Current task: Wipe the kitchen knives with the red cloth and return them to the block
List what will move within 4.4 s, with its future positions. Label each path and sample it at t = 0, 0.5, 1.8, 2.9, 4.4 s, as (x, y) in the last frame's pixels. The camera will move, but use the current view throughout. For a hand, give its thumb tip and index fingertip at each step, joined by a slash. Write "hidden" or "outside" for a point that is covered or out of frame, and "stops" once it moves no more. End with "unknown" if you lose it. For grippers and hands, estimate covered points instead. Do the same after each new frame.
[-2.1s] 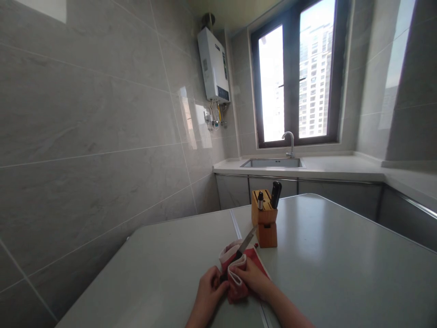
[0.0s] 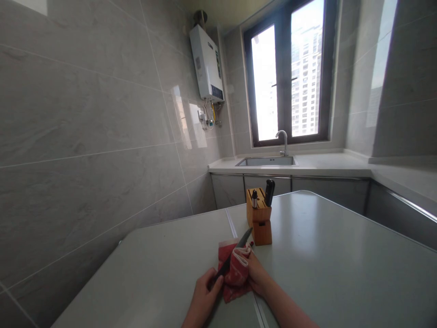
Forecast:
small black-handled knife: (231, 256) (228, 255) (230, 259) (223, 251) (228, 256)
left hand: (224, 275)/(220, 287) (219, 274)/(222, 272) (224, 279)/(224, 281) (217, 272)/(221, 274) (220, 274)/(223, 279)

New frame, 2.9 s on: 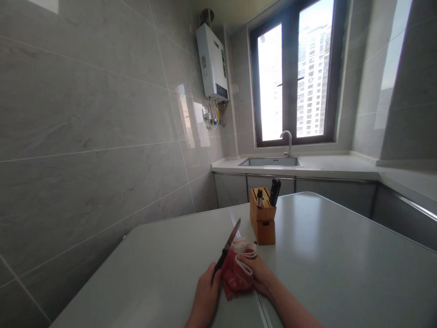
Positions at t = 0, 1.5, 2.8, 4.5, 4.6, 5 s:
small black-handled knife: (226, 249) (232, 254) (235, 257) (216, 244) (214, 244) (225, 199)
left hand: (220, 269)/(224, 272) (223, 271)/(226, 276) (226, 274)/(230, 277) (207, 263)/(213, 265) (204, 263)/(210, 264) (203, 213)/(203, 210)

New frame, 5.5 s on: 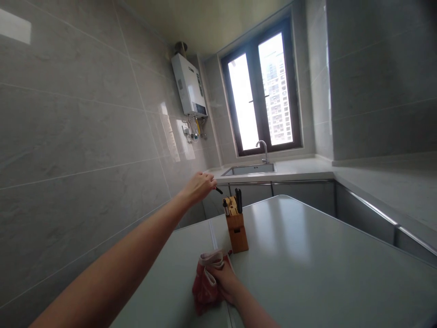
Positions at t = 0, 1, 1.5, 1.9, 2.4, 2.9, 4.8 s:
small black-handled knife: (221, 192) (231, 201) (231, 197) stops
black-handled cleaver: (239, 201) (239, 201) (236, 194) (233, 188) (229, 180) (182, 163) (203, 258)
left hand: (216, 186)/(213, 186) (232, 195)/(234, 191) (243, 199)/(243, 198) (242, 204)/(240, 205) (228, 168)/(228, 171) (166, 169)/(161, 164) (183, 291)/(184, 281)

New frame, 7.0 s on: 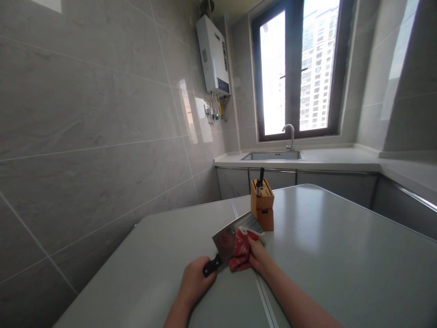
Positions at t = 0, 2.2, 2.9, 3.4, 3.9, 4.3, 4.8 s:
red cloth with white trim: (242, 250) (241, 248) (231, 264) (238, 256) (251, 248) stops
black-handled cleaver: (233, 239) (224, 230) (237, 232) (235, 236) (233, 241) stops
left hand: (211, 270)/(211, 273) (211, 261)/(207, 264) (221, 267)/(216, 269) (222, 266)/(215, 271) (215, 269)/(211, 271) (215, 268)/(210, 270) (213, 267)/(209, 267)
right hand: (242, 233)/(241, 235) (244, 232)/(241, 236) (229, 241)/(227, 245) (242, 228)/(240, 230) (255, 222)/(255, 224) stops

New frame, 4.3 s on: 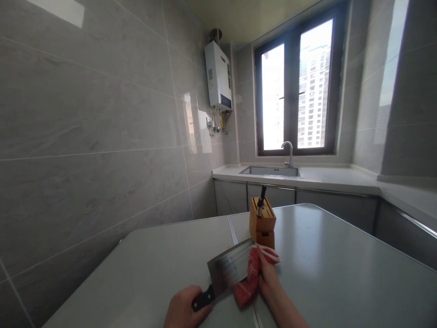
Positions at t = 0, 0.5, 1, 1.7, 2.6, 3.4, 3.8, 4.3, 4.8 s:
red cloth with white trim: (251, 277) (250, 277) (250, 278) (237, 283) (231, 292) (230, 292) (232, 289) (238, 282) (251, 273)
black-handled cleaver: (229, 267) (227, 265) (227, 264) (223, 255) (236, 256) (235, 255) (234, 257) (234, 263) (232, 268)
left hand: (208, 303)/(202, 304) (206, 301)/(201, 301) (205, 301)/(201, 301) (205, 293)/(201, 295) (216, 299)/(210, 304) (216, 305)/(210, 308) (216, 306)/(210, 310) (216, 309)/(210, 311) (217, 311)/(211, 310)
right hand: (256, 247)/(254, 248) (254, 248)/(254, 249) (255, 249)/(256, 253) (243, 256)/(240, 258) (224, 282)/(225, 275) (227, 279)/(226, 269) (230, 270)/(227, 267) (238, 259)/(236, 259) (250, 250)/(250, 249)

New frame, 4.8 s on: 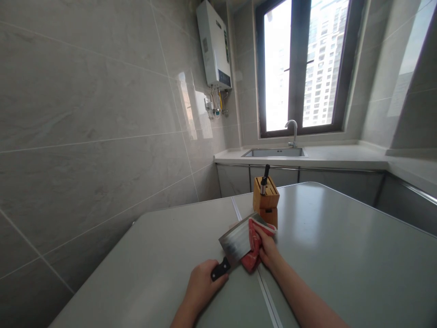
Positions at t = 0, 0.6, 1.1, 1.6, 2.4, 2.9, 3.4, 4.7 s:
red cloth with white trim: (255, 244) (259, 242) (262, 240) (263, 240) (241, 253) (234, 263) (236, 258) (258, 241)
black-handled cleaver: (238, 241) (238, 243) (239, 242) (238, 242) (238, 233) (240, 228) (239, 234) (235, 240)
left hand: (225, 275)/(220, 275) (225, 276)/(220, 276) (225, 276)/(220, 275) (225, 276)/(219, 275) (225, 272)/(220, 274) (227, 271)/(224, 271) (223, 272)/(218, 274) (219, 268)/(215, 265)
right hand: (254, 225)/(254, 224) (258, 222)/(257, 222) (262, 221)/(260, 220) (262, 220)/(261, 221) (238, 236)/(236, 238) (229, 247)/(227, 247) (236, 238)/(232, 238) (261, 221)/(259, 222)

